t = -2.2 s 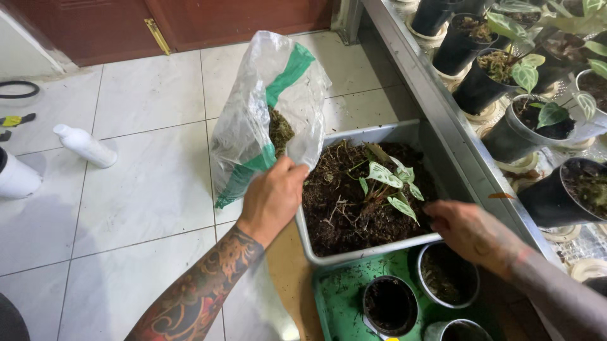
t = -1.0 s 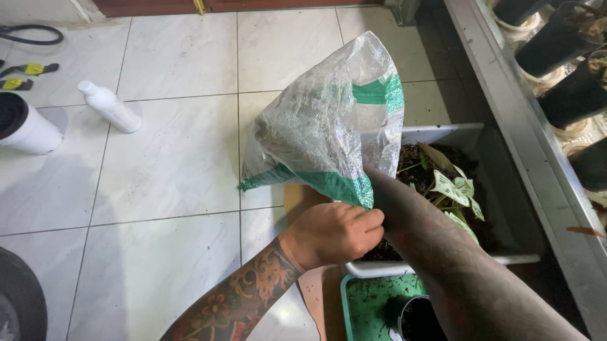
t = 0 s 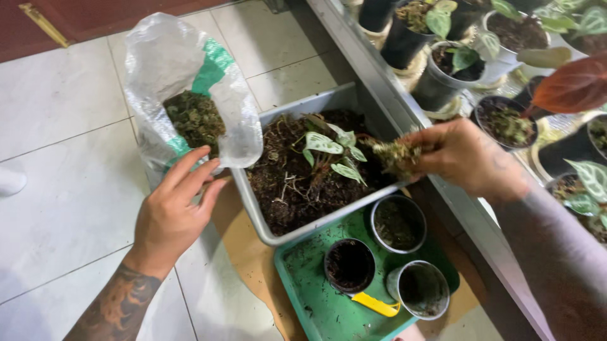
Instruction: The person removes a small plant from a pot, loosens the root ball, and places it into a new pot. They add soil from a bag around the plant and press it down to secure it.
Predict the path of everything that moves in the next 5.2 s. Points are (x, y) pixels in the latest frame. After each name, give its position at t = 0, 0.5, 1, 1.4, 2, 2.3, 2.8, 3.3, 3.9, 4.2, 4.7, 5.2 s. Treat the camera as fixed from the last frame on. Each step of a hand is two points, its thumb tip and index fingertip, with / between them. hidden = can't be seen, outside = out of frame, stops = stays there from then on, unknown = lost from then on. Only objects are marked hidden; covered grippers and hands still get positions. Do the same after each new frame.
yellow utility knife: (373, 303) (373, 303) (380, 306) (383, 312) (379, 316) stops
small plant with five light green leaves: (330, 156) (330, 156) (330, 156) (330, 156) (330, 156) (329, 154) (342, 172) (320, 157) (264, 129) (264, 129) (259, 129) (266, 133)
clump of green-brown moss: (396, 157) (387, 223) (395, 225) (391, 226) (391, 228) (396, 227) stops
left hand: (222, 185)/(217, 166) (331, 303)/(335, 289) (383, 325)/(381, 318) (386, 336)/(370, 325) (370, 259)/(357, 258) (330, 171)/(311, 163) (344, 190)/(317, 171) (319, 171)/(310, 165) (267, 154)/(257, 152) (265, 154)/(258, 152) (264, 151)/(256, 153) (274, 157)/(264, 158)
right hand: (408, 165)/(398, 152) (392, 232)/(391, 235) (407, 241)/(393, 232) (401, 239)/(391, 235) (399, 231)/(395, 226) (399, 222)/(396, 212) (391, 227)/(390, 217) (396, 221)/(394, 211) (345, 183)/(337, 142) (342, 185)/(328, 153) (354, 148)/(359, 132) (350, 159)/(349, 135)

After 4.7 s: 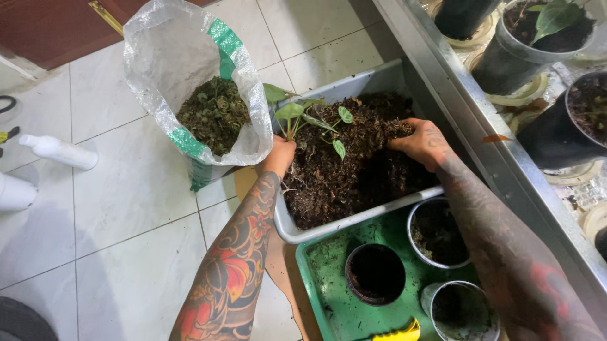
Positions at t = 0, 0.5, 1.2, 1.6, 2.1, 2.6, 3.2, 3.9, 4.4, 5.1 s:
small plant with five light green leaves: (289, 118) (295, 122) (290, 129) (303, 115) (322, 113) (333, 185) (359, 237) (340, 247) (318, 255) (289, 225)
left hand: (292, 143)/(284, 144) (301, 150)/(291, 150) (298, 160)/(287, 153) (302, 147)/(297, 138) (324, 154)/(317, 145) (334, 225)/(338, 209) (380, 282)/(373, 256) (367, 282)/(354, 248) (330, 257)/(343, 247) (303, 235)/(313, 223)
right hand: (390, 143)/(400, 123) (383, 157)/(383, 128) (361, 170)/(352, 137) (390, 165)/(379, 143) (393, 208)/(387, 186) (382, 289)/(367, 260) (387, 302)/(362, 287) (447, 242)/(438, 226) (386, 198)/(386, 162) (391, 275)/(384, 249)

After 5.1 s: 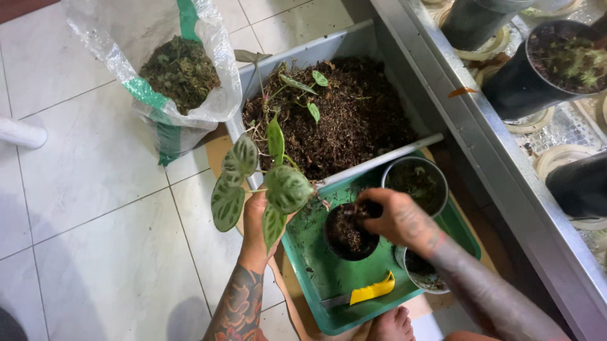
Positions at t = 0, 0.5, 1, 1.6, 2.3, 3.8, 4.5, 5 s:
small plant with five light green leaves: (264, 185) (299, 195) (311, 208) (307, 212) (316, 223) (332, 85) (344, 89) (344, 89)
clump of green-brown moss: (415, 186) (415, 186) (415, 186) (410, 196) (419, 198) (407, 201) (409, 186) (412, 185)
left hand: (277, 189)/(287, 177) (327, 213)/(321, 192) (334, 231)/(330, 205) (333, 234)/(329, 216) (330, 247)/(327, 216) (315, 110)/(313, 99) (306, 109)/(303, 96) (272, 103)/(261, 107)
right hand: (364, 223)/(357, 200) (357, 248)/(342, 229) (426, 213)/(419, 200) (410, 208)/(403, 186) (421, 190)/(417, 181) (419, 202)/(408, 193) (418, 189)/(414, 178) (422, 187)/(418, 182)

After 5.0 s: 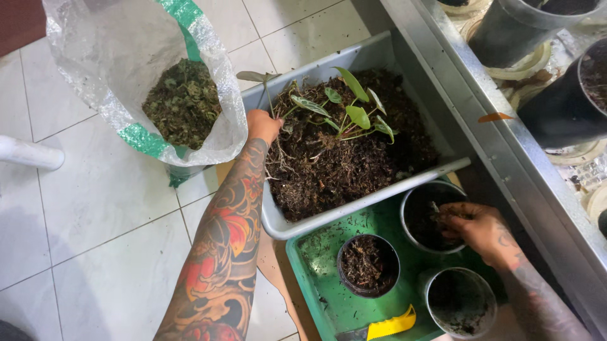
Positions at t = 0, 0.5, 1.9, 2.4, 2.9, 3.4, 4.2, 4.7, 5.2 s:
small plant with two dark white-veined leaves: (277, 114) (267, 102) (370, 244) (367, 242) (359, 241) (372, 251) (357, 266) (359, 259) (361, 267)
clump of green-brown moss: (436, 218) (454, 220) (390, 275) (386, 272) (383, 272) hidden hidden hidden hidden
left hand: (283, 122)/(272, 125) (279, 110)/(265, 113) (379, 266)/(373, 260) (380, 262)/(372, 259) (376, 259)/(370, 255) (381, 293)/(378, 265) (366, 293)/(370, 259) (360, 292)/(368, 260) (353, 285)/(363, 258)
right hand: (448, 215)/(442, 207) (466, 220)/(458, 210) (392, 278)/(381, 259) (397, 276)/(380, 246) (384, 285)/(382, 270) (390, 290)/(392, 259) (390, 291)/(397, 271) (380, 271)/(379, 250) (380, 276)/(379, 262)

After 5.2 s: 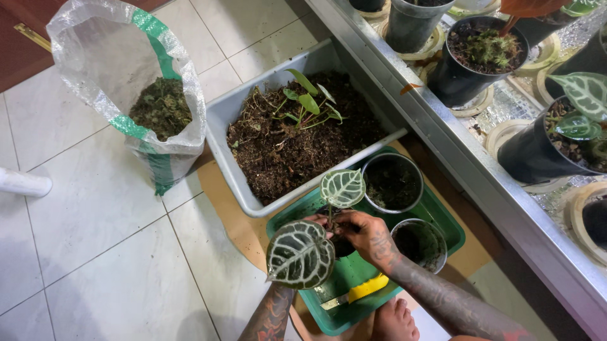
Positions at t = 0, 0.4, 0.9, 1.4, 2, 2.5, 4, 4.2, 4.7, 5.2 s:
small plant with two dark white-veined leaves: (322, 224) (327, 220) (321, 235) (322, 236) (311, 238) (328, 232) (318, 237) (320, 237) (320, 233) (324, 233)
left hand: (317, 238)/(324, 218) (337, 244)/(334, 225) (331, 239)/(329, 226) (333, 237)/(326, 224) (320, 238)/(313, 226) (333, 238)/(327, 227) (328, 238)/(319, 228) (326, 239)/(319, 230) (331, 239)/(326, 229) (326, 237)/(324, 227)
right hand: (340, 231)/(337, 219) (342, 234)/(341, 224) (343, 246)/(335, 233) (390, 197)/(367, 174) (391, 193)/(379, 187) (394, 188)/(391, 174) (382, 184)/(385, 178) (382, 185)/(385, 173) (354, 231)/(355, 211) (353, 224)/(345, 213)

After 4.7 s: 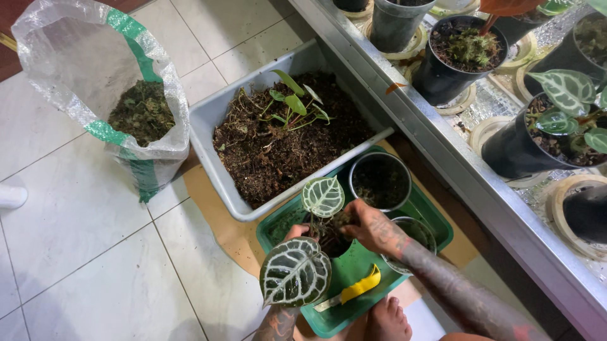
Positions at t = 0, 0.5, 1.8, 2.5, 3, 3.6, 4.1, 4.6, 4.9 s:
small plant with two dark white-veined leaves: (312, 233) (315, 232) (325, 221) (325, 225) (329, 215) (320, 209) (316, 205) (324, 213) (323, 225)
left hand: (322, 238)/(317, 229) (318, 237)/(315, 227) (328, 231)/(322, 231) (331, 228)/(325, 221) (328, 225)/(323, 220) (327, 224)/(320, 213) (325, 218)/(314, 205) (326, 224)/(315, 209) (328, 236)/(324, 222)
right hand: (345, 230)/(346, 209) (344, 223)/(336, 212) (340, 244)/(332, 228) (341, 145)/(338, 135) (330, 156)/(342, 148) (333, 124)/(338, 119) (335, 236)/(331, 208) (322, 275)/(319, 241) (329, 273)/(328, 244)

